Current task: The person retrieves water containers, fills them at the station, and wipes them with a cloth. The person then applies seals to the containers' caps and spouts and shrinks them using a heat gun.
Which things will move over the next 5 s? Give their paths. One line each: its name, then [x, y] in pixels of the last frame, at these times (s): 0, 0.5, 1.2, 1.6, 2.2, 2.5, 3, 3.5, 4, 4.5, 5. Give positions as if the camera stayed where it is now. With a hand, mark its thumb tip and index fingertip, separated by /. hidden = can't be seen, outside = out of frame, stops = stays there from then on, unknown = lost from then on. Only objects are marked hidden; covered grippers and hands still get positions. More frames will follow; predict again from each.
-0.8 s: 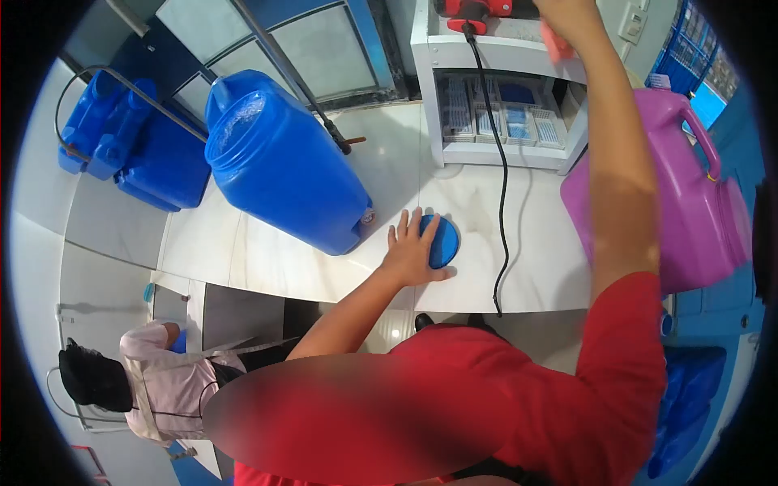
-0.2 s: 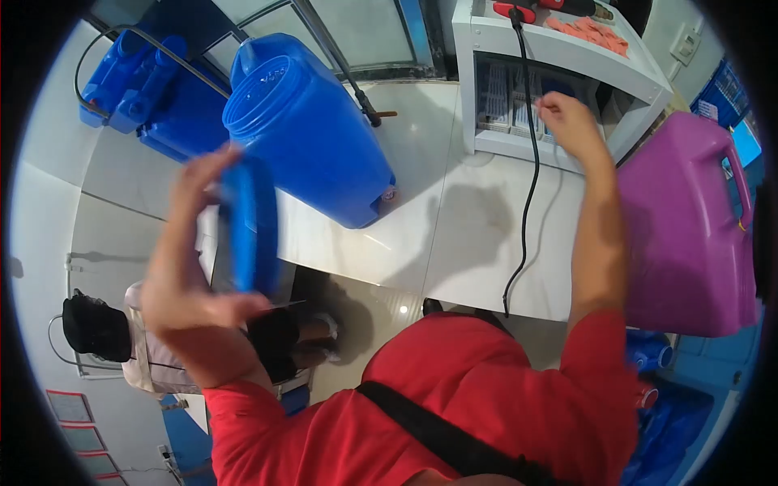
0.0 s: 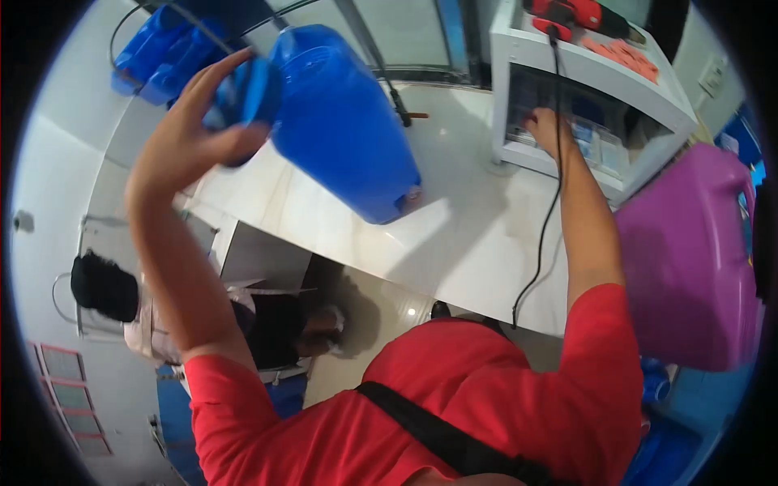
round blue lid: [243, 103] [291, 79] [294, 76] stops
printed plastic shrink seal band: hidden hidden [576, 146] [476, 202] [390, 195] [280, 43] [285, 74] [286, 77] [298, 84] stops
red and black heat gun: [577, 16] [577, 16] [577, 16] [577, 16] [577, 16] [577, 16] [577, 16] [548, 4] outside [565, 25] [598, 123]
left hand: [260, 134]/[245, 55] [337, 75]/[305, 46] [351, 24]/[359, 32] [481, 179]/[489, 187] [322, 226]/[326, 146] [235, 98]/[247, 54] [257, 101]/[252, 83] [287, 69]/[292, 10] [314, 76]/[339, 36] [265, 75]/[277, 40] [276, 102]/[283, 17]
right hand: [530, 119]/[530, 118] [551, 100]/[553, 98] [614, 161]/[610, 160] [483, 246]/[494, 228] [472, 165]/[471, 161] [284, 13]/[316, 16] [295, 65]/[311, 51] outside outside/[553, 1] [580, 99]/[555, 63] [575, 213]/[569, 152]

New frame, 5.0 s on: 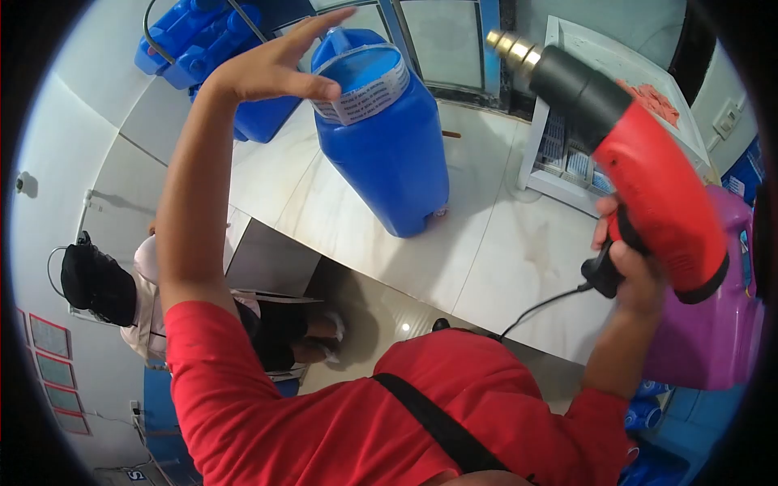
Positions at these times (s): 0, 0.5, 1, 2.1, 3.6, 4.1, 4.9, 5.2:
red and black heat gun: [632, 170] [563, 235] [588, 224] [575, 222] [607, 57] [617, 68] stops
left hand: [338, 104]/[348, 15] [352, 118]/[398, 35] [398, 93]/[387, 31] [348, 55]/[327, 65] [402, 115]/[393, 36] [342, 130]/[312, 39] [330, 128]/[300, 32] [346, 134]/[322, 28]
right hand: [613, 252]/[611, 196] [566, 296]/[560, 260] [570, 301]/[560, 262] [556, 306]/[553, 267] [622, 76]/[631, 61] [477, 28]/[484, 9] [408, 39]/[392, 45] [396, 39]/[387, 53]

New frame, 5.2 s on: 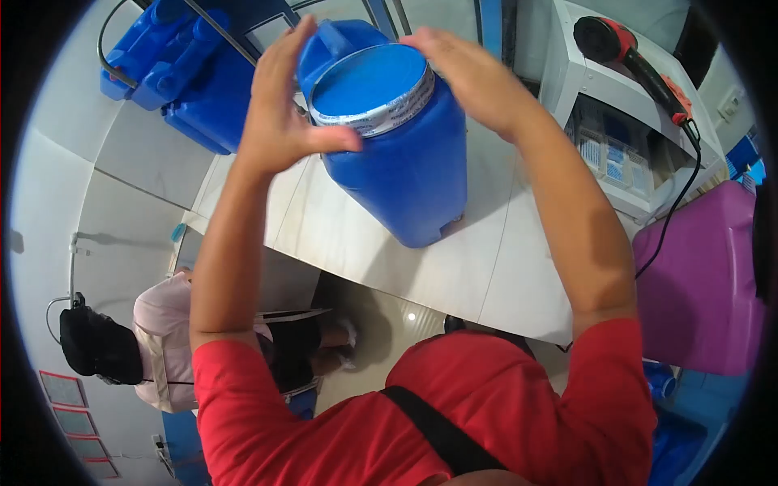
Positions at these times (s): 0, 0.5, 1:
large blue water container: [391, 146] [390, 146] [357, 159]
round blue lid: [370, 81] [369, 81] [338, 122]
printed plastic shrink seal band: [374, 103] [374, 103] [346, 132]
left hand: [362, 150]/[316, 21] [334, 63]/[327, 3] [346, 48]/[352, 51]
right hand: [414, 31]/[395, 46] [470, 120]/[443, 113] [482, 237]/[469, 227]

